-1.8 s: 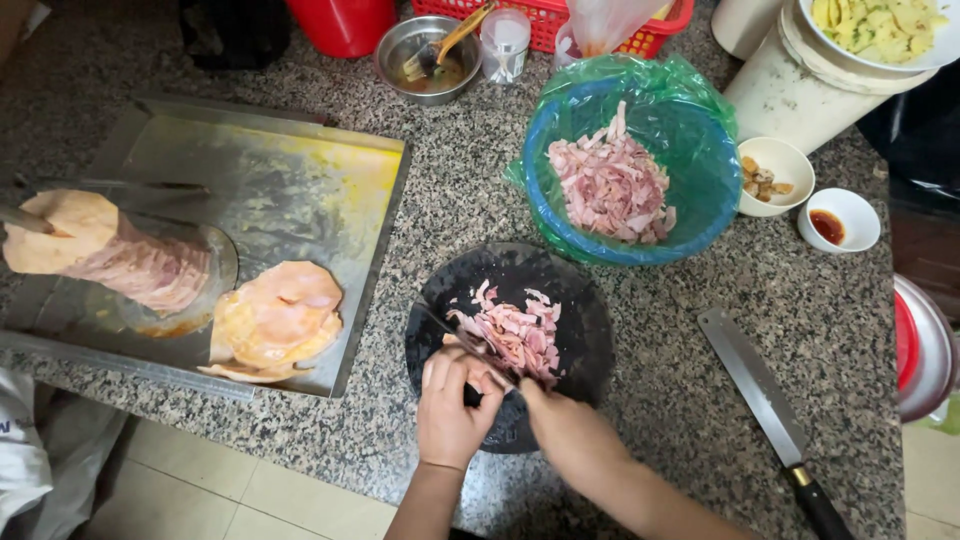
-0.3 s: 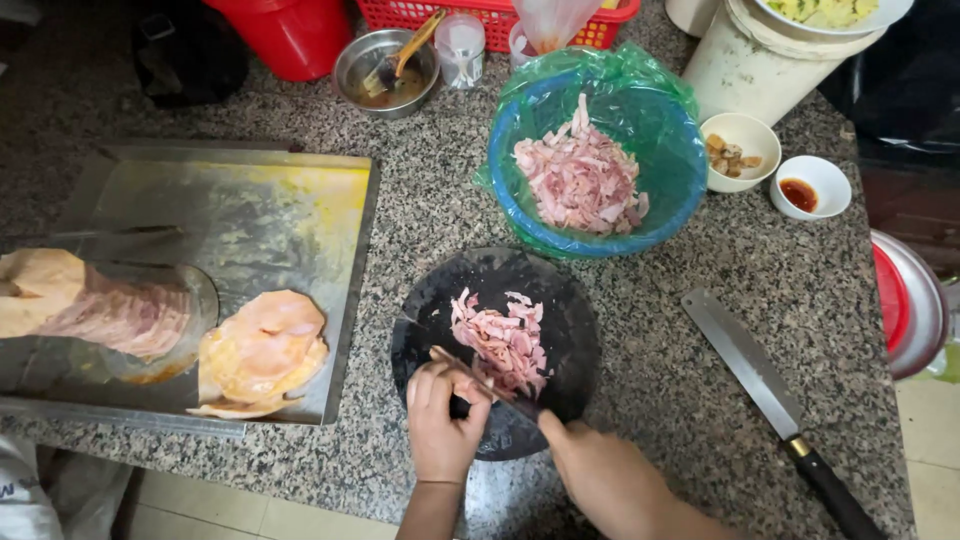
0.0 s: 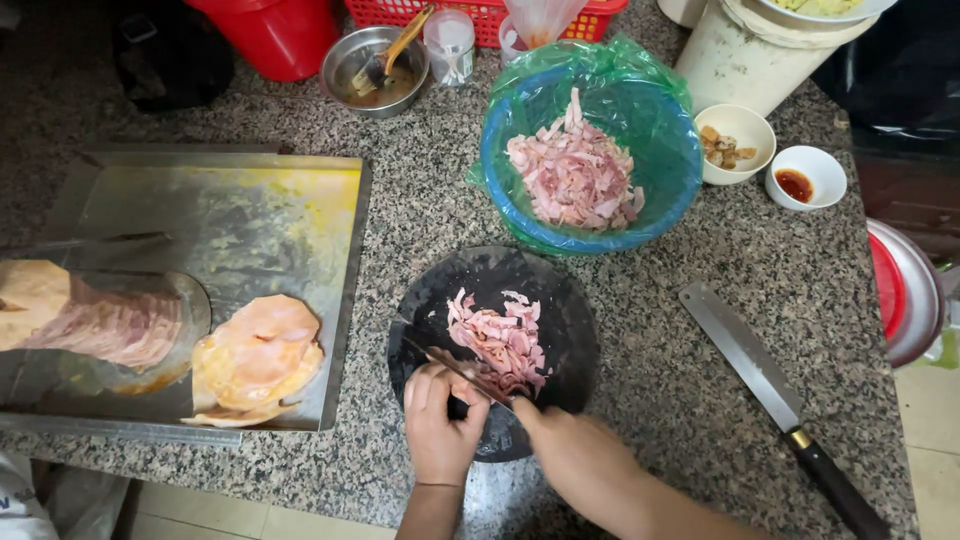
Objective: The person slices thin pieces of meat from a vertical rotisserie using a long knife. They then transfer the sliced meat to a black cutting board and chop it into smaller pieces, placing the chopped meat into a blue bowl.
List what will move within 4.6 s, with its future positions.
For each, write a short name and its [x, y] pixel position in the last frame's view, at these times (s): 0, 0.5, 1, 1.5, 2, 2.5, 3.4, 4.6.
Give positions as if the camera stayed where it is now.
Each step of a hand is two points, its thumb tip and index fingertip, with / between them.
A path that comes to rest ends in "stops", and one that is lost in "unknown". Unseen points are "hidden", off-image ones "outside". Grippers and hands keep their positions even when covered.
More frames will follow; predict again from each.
dark-bladed kitchen knife: [473, 382] [453, 363] [503, 400] [462, 373] [503, 403] [489, 397] [508, 406] [508, 407]
right hand: [553, 440]/[530, 427] [518, 410]/[506, 404] [576, 462]/[549, 439] [531, 423]/[511, 411] [559, 461]/[551, 439] [556, 461]/[542, 445] [563, 461]/[557, 435] [560, 462]/[558, 448]

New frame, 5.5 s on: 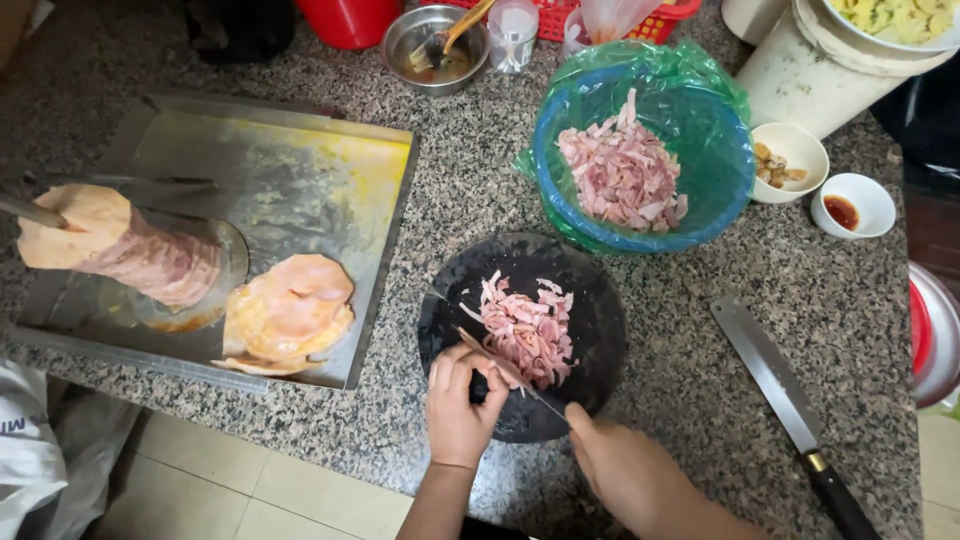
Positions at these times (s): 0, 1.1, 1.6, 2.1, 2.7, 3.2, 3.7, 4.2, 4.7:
dark-bladed kitchen knife: [530, 387] [519, 358] [528, 382] [528, 386] [532, 390] [500, 364] [516, 367] [528, 385] [493, 356]
left hand: [492, 372]/[486, 370] [489, 375]/[484, 369] [489, 371]/[458, 343] [484, 369]/[473, 350] [486, 366]/[476, 351] [484, 365]/[476, 348] [478, 361]/[481, 354] stops
right hand: [566, 441]/[572, 435] [564, 418]/[570, 421] [576, 444]/[579, 436] [590, 449]/[581, 428] [592, 458]/[578, 427] [549, 426]/[544, 406] [564, 424]/[569, 421] [579, 451]/[583, 450] [537, 415]/[538, 415]

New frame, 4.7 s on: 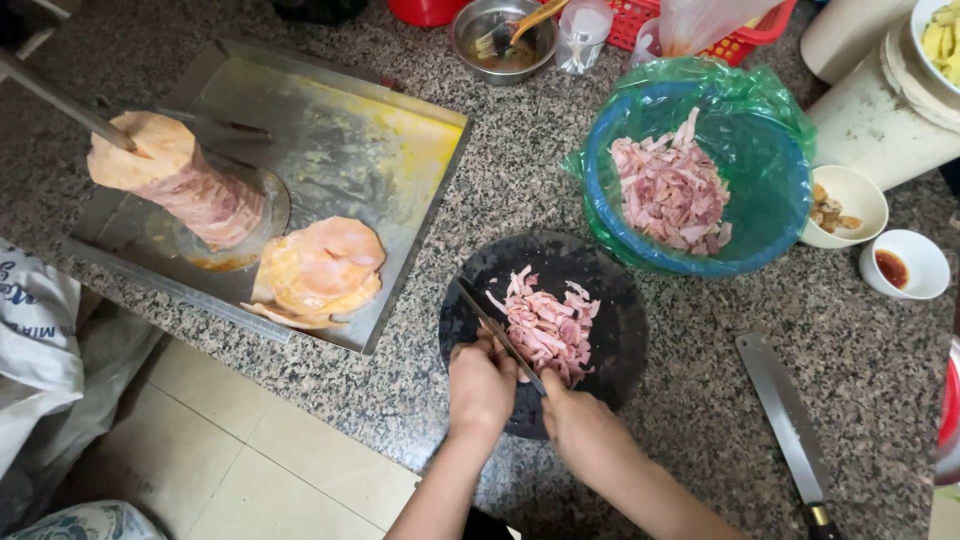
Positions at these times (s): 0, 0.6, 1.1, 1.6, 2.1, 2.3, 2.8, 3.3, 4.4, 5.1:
dark-bladed kitchen knife: [511, 348] [533, 366] [542, 383] [509, 343] [536, 361] [545, 389] [521, 364] [508, 344] [546, 395] [540, 392]
right hand: [545, 413]/[546, 414] [570, 430]/[580, 429] [589, 466]/[586, 458] [542, 407]/[545, 397] [575, 431]/[581, 429] [579, 450]/[586, 445] [559, 432]/[560, 420] [536, 405]/[540, 391] [584, 463]/[591, 459] [578, 465]/[577, 433]

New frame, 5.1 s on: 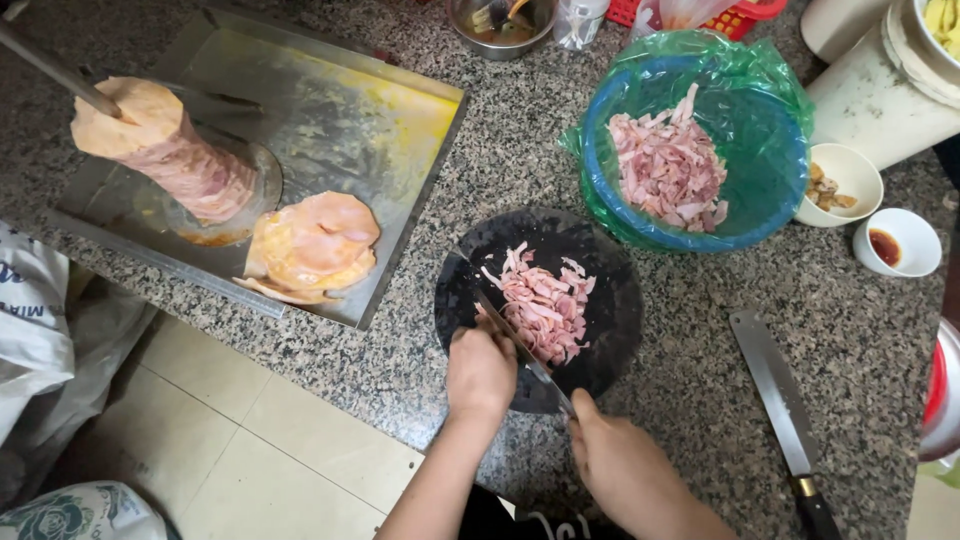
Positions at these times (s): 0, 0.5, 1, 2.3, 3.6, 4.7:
dark-bladed kitchen knife: [537, 368] [509, 328] [507, 329] [530, 351] [563, 371] [542, 354]
stack of thin meat slices: [489, 320] [489, 318] [487, 317] [489, 324] [499, 335] [509, 332]
left hand: [497, 337]/[499, 331] [500, 333]/[499, 331] [497, 335]/[498, 337] [489, 337]/[480, 314] [471, 328]/[474, 326] [501, 336]/[498, 325]
right hand: [574, 438]/[573, 408] [537, 387]/[542, 376] [533, 388]/[540, 380] [561, 415]/[570, 418] [587, 430]/[599, 441] [577, 418]/[582, 421]

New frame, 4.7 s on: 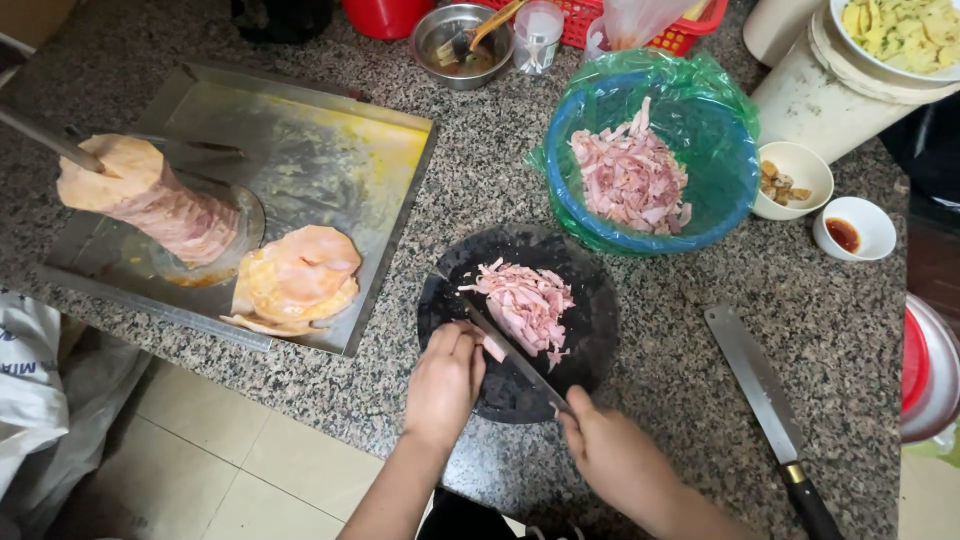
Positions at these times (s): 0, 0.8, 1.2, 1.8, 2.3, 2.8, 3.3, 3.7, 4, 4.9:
dark-bladed kitchen knife: [523, 364] [529, 374] [502, 336] [502, 337] [488, 331] [486, 337] [494, 364] [511, 351] [508, 377] [492, 358]
stack of thin meat slices: [489, 345] [492, 346] [489, 343] [489, 345] [479, 338] [476, 337] [446, 370] [477, 356] [476, 348] hidden
left hand: [482, 350]/[478, 340] [487, 346]/[484, 340] [485, 348]/[478, 348] [481, 342]/[477, 344] [480, 343]/[478, 341] [478, 341]/[476, 339] [437, 360]/[439, 354] [468, 354]/[472, 356] [477, 352]/[477, 353] [477, 354]/[474, 354]
right hand: [562, 424]/[568, 426] [573, 424]/[577, 430] [546, 393]/[545, 393] [540, 392]/[543, 394] [522, 378]/[527, 364] [524, 383]/[527, 377] [531, 412]/[541, 418] [548, 409]/[553, 412] [548, 434]/[556, 440] [525, 413]/[529, 409]

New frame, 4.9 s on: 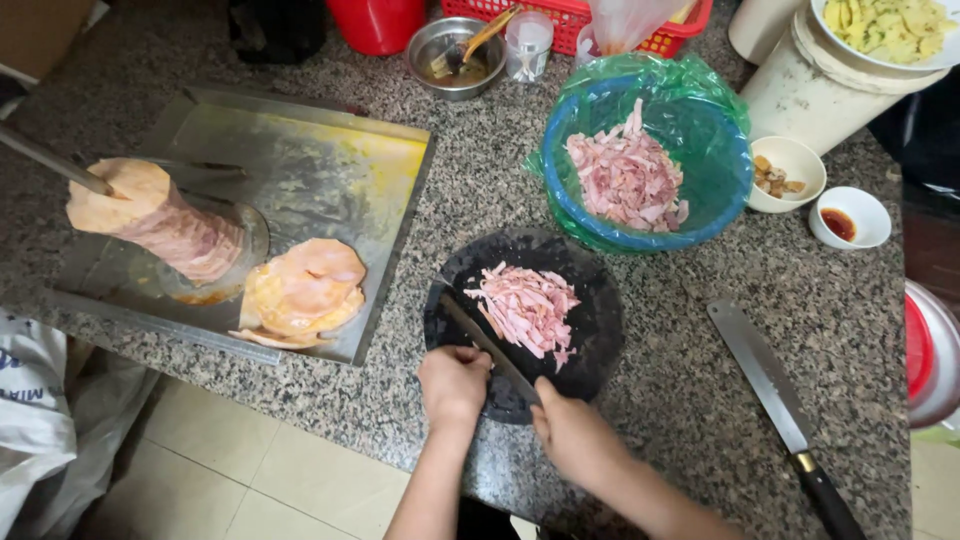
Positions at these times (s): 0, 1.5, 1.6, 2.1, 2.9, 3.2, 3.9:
dark-bladed kitchen knife: [499, 360] [608, 380] [637, 370] [561, 329] [542, 373] [619, 276] [676, 245]
pile of chopped pink meat strips: [528, 307] [529, 298] [531, 306] [519, 317] [515, 311] [594, 185] [625, 149]
left hand: [484, 357]/[482, 357] [519, 334]/[505, 285] [563, 377]/[487, 287] [527, 335]/[468, 283] [530, 296]/[511, 276] [624, 161]/[609, 122] [541, 234]/[554, 219]
right hand: [535, 412]/[539, 408] [670, 468]/[665, 419] [679, 447]/[669, 417] [601, 384]/[587, 346] [557, 403]/[550, 404] [630, 318]/[615, 318] [704, 293]/[684, 300]

